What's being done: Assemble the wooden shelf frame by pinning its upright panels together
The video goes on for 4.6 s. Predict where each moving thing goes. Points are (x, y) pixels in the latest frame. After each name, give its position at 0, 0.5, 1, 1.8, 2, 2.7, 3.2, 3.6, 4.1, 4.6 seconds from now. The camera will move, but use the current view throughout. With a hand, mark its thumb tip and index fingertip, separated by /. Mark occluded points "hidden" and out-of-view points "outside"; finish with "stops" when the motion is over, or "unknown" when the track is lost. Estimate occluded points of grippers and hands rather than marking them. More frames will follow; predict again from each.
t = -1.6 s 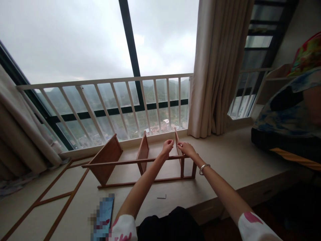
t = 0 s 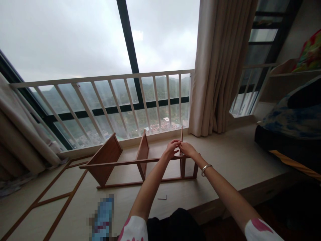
small wooden shelf panel: (182, 145) (183, 145) (181, 145) (180, 144) (179, 144) (172, 150) (170, 151) (169, 151) (168, 153) (167, 154)
left hand: (180, 143)/(180, 142) (180, 149)/(182, 142) (178, 150)/(184, 141) (182, 149)/(185, 144) (181, 151)/(182, 152) (171, 148)/(173, 150) (168, 150)/(171, 152) (167, 153)/(170, 154) stops
right hand: (179, 145)/(179, 147) (180, 144)/(181, 147) (179, 145)/(180, 148) (187, 138)/(186, 141) (189, 138)/(186, 143) (185, 141)/(185, 144) (183, 141)/(184, 145) stops

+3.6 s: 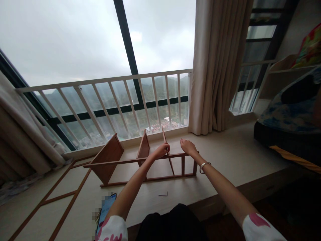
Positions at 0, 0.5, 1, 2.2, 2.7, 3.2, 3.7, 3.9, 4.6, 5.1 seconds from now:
small metal screw: hidden hidden hidden hidden (173, 190) (171, 190) (179, 190) (183, 182) (184, 179) (183, 178)

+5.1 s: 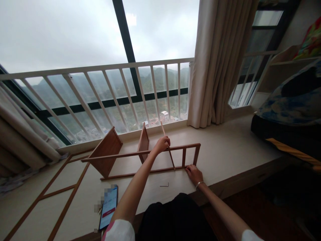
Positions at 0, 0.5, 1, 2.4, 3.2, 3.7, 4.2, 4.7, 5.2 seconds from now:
small wooden shelf panel: (168, 144) (167, 144) (167, 144) (168, 145) (168, 144) (168, 143) (173, 140) (179, 139) (182, 138)
left hand: (167, 144)/(170, 146) (167, 144)/(170, 146) (167, 144)/(170, 146) (167, 144)/(170, 146) (170, 141)/(171, 144) (169, 140)/(171, 140) (175, 139)/(175, 138) (180, 138)/(180, 137) (183, 137)/(184, 137)

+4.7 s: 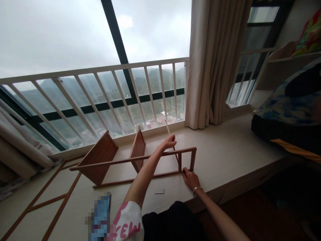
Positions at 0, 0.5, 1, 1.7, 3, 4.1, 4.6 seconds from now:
small wooden shelf panel: (173, 143) (176, 143) (177, 142) (176, 143) (177, 142) (179, 142) (180, 142)
left hand: (174, 142)/(174, 142) (178, 142)/(178, 141) (179, 142)/(179, 142) (177, 146)/(178, 145) (178, 145)/(180, 143) (181, 143)/(184, 142) (182, 144)/(184, 142)

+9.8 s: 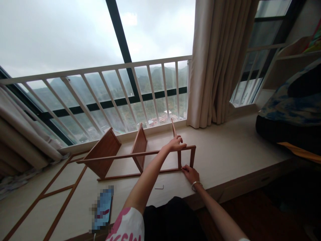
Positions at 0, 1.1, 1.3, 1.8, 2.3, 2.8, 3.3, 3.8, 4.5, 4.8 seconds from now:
small wooden shelf panel: (176, 139) (174, 139) (173, 139) (174, 139) (174, 139) (175, 139) (177, 139) (178, 143) (186, 153) (185, 155)
wooden shelf frame with two attached panels: (139, 158) (139, 158) (139, 158) (139, 158) (139, 158) (139, 158) (137, 159) (140, 161) (143, 165) (143, 166)
metal hex key: (160, 188) (160, 188) (160, 188) (161, 187) (179, 181) (190, 171) (183, 170) (186, 174) (194, 188) (195, 190)
left hand: (187, 146)/(184, 144) (185, 146)/(182, 145) (184, 147)/(181, 145) (184, 146)/(182, 146) (185, 146)/(181, 145) (186, 152)/(182, 147) (188, 152)/(181, 150) (191, 157)/(184, 153) (204, 173)/(194, 163) (206, 177)/(196, 166)
right hand: (184, 170)/(183, 169) (183, 173)/(180, 170) (174, 183)/(172, 182) (164, 189)/(163, 189) (182, 180)/(180, 177) (190, 171)/(189, 168) (185, 171)/(184, 170) (187, 174)/(188, 173) (197, 191)/(197, 189) (198, 194)/(198, 192)

